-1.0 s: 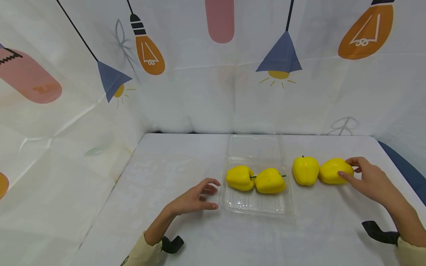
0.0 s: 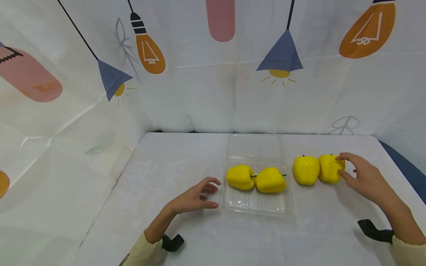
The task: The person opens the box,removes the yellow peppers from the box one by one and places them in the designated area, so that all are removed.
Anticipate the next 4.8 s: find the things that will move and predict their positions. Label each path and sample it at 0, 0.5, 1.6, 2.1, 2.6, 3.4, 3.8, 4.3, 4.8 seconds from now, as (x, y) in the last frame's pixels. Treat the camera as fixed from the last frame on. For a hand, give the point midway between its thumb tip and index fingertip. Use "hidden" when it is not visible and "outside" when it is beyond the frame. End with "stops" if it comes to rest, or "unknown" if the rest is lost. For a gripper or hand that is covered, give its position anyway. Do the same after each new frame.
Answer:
right hand: (344, 167) (335, 168) (306, 176) (293, 179) (283, 180) (276, 181) (275, 183) (274, 184) (280, 181)

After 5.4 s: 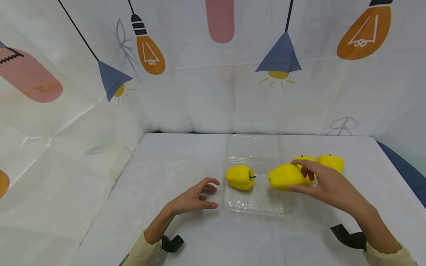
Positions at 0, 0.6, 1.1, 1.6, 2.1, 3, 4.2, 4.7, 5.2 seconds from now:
yellow bell pepper: (286, 177) (299, 182) (308, 185) (315, 189) (313, 197) (310, 200) stops
right hand: (293, 180) (307, 185) (316, 188) (323, 190) (321, 197) (316, 201) (308, 182) (293, 180) (279, 180)

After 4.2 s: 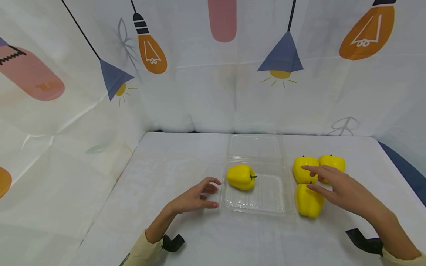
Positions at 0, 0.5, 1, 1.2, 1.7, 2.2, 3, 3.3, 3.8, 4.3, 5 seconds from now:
right hand: (309, 182) (294, 181) (280, 179) (274, 179) (262, 178) (253, 179) (245, 177) (243, 177) (242, 177) (242, 178) (248, 179)

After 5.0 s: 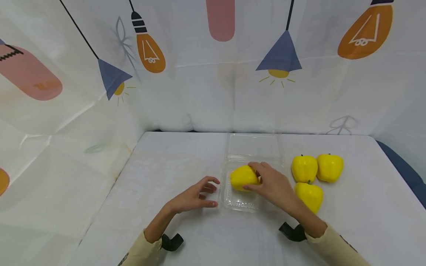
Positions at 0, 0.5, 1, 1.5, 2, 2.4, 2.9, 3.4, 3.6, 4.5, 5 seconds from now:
yellow bell pepper: (245, 178) (253, 178) (267, 176) (279, 175) (292, 177) (307, 179) (325, 183) (341, 189) (344, 191) (341, 206) (338, 201)
right hand: (247, 178) (256, 178) (270, 176) (283, 175) (297, 176) (313, 179) (333, 184) (349, 191) (351, 193) (345, 206) (342, 205)

